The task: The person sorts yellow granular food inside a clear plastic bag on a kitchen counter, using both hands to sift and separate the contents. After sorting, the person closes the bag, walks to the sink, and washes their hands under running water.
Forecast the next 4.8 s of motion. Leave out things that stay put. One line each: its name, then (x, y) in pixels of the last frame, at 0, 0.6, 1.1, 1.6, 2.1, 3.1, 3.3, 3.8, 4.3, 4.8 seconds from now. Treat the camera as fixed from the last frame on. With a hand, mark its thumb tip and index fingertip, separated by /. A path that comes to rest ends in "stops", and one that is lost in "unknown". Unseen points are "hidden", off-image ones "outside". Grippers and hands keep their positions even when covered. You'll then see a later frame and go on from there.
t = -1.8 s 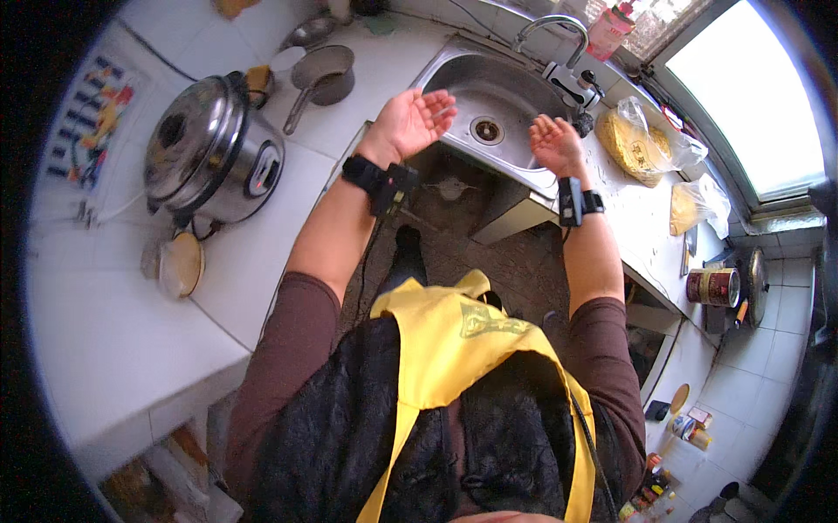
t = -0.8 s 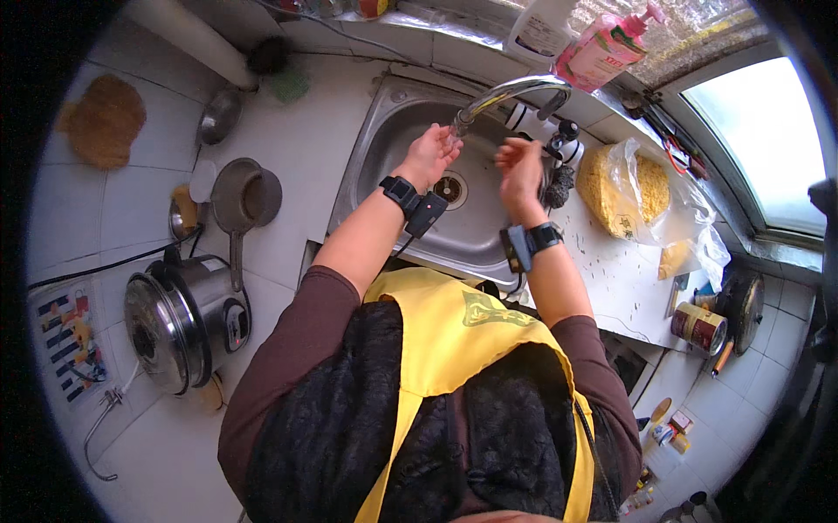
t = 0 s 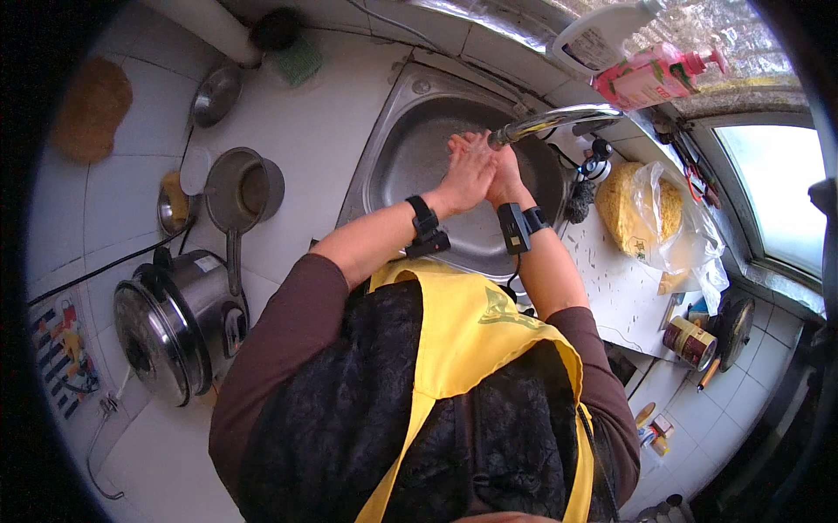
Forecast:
left hand: (486, 159)/(485, 134) (454, 125)/(467, 137) (461, 129)/(473, 140) (466, 132)/(479, 144) (474, 128)/(484, 139) (475, 146)/(478, 141) (474, 156)/(476, 152) (483, 153)/(481, 157) (489, 150)/(494, 149) (490, 144)/(496, 142)
right hand: (490, 132)/(460, 127) (467, 147)/(462, 138) (456, 169)/(452, 147) (458, 169)/(460, 137) (464, 176)/(462, 159) (500, 147)/(463, 142) (503, 144)/(463, 149) (503, 145)/(463, 157) (514, 137)/(479, 151) (525, 134)/(484, 146)

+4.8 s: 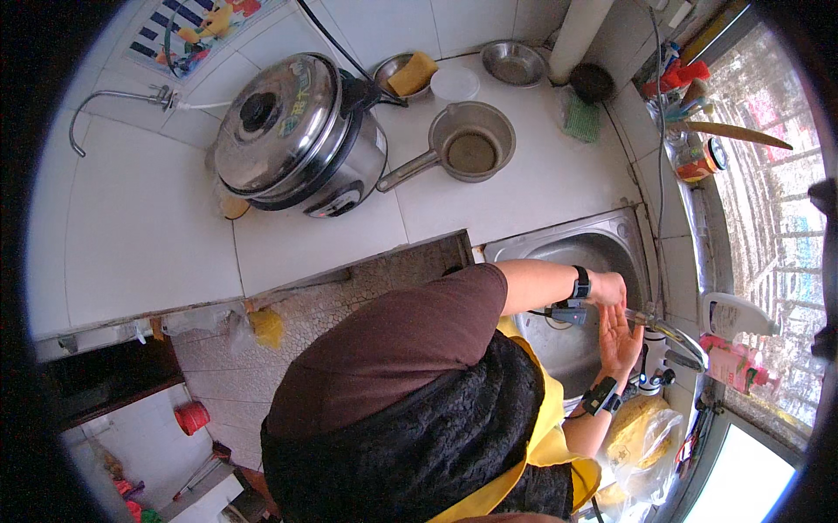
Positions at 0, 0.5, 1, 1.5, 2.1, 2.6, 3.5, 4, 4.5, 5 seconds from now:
left hand: (618, 305)/(621, 307) (625, 297)/(625, 308) (621, 289)/(618, 297) (620, 275)/(617, 291) (618, 310)/(620, 301) (618, 290)/(615, 308) (614, 297)/(615, 313) (613, 283)/(617, 295) (616, 285)/(617, 291) (629, 284)/(632, 292)
right hand: (642, 322)/(616, 303) (639, 317)/(626, 293) (638, 324)/(624, 291) (637, 321)/(621, 288) (625, 304)/(613, 291) (608, 300)/(600, 293) (605, 296)/(603, 303) (609, 295)/(621, 292) (606, 304)/(617, 288) (636, 316)/(633, 289)

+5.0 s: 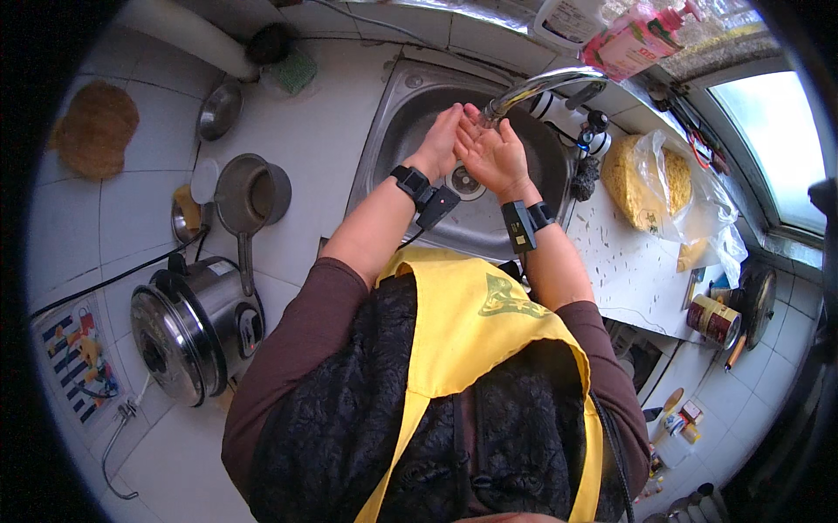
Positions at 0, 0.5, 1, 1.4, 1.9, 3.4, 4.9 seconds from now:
left hand: (463, 107)/(475, 107) (481, 125)/(497, 144) (460, 123)/(484, 128) (455, 119)/(461, 127) (456, 113)/(458, 122) (455, 110)/(486, 115) (505, 12)/(513, 24)
right hand: (502, 117)/(468, 106) (473, 111)/(464, 101) (455, 142)/(458, 128) (452, 145)/(443, 145) (465, 135)/(459, 139) (455, 143)/(450, 117) (601, 140)/(582, 133)

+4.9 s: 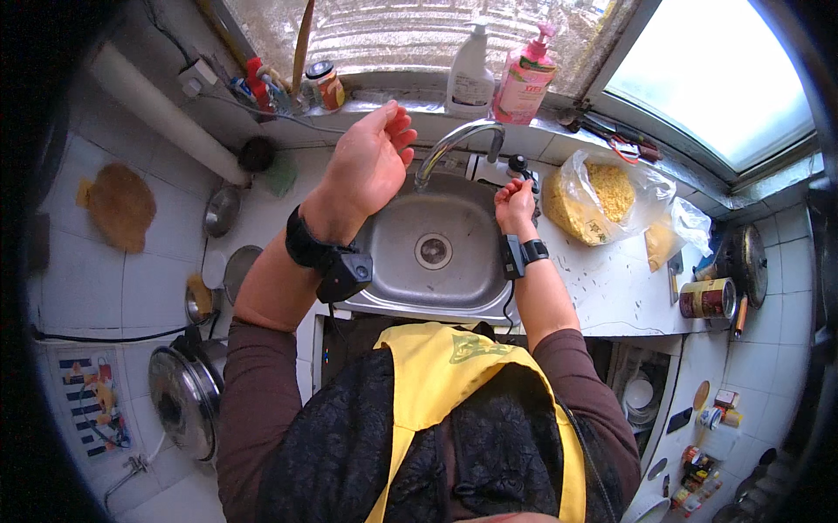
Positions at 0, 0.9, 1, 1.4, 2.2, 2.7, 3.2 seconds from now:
left hand: (392, 107)/(401, 113) (517, 52)/(542, 48) (518, 48)/(542, 43) (517, 41)/(544, 38) (516, 45)/(540, 41) (524, 85)/(557, 78) (508, 186)/(519, 172)
right hand: (532, 181)/(514, 180) (557, 42)/(546, 25) (555, 42)/(543, 27) (557, 44)/(543, 29) (556, 46)/(542, 30) (536, 80)/(538, 55) (528, 186)/(519, 172)

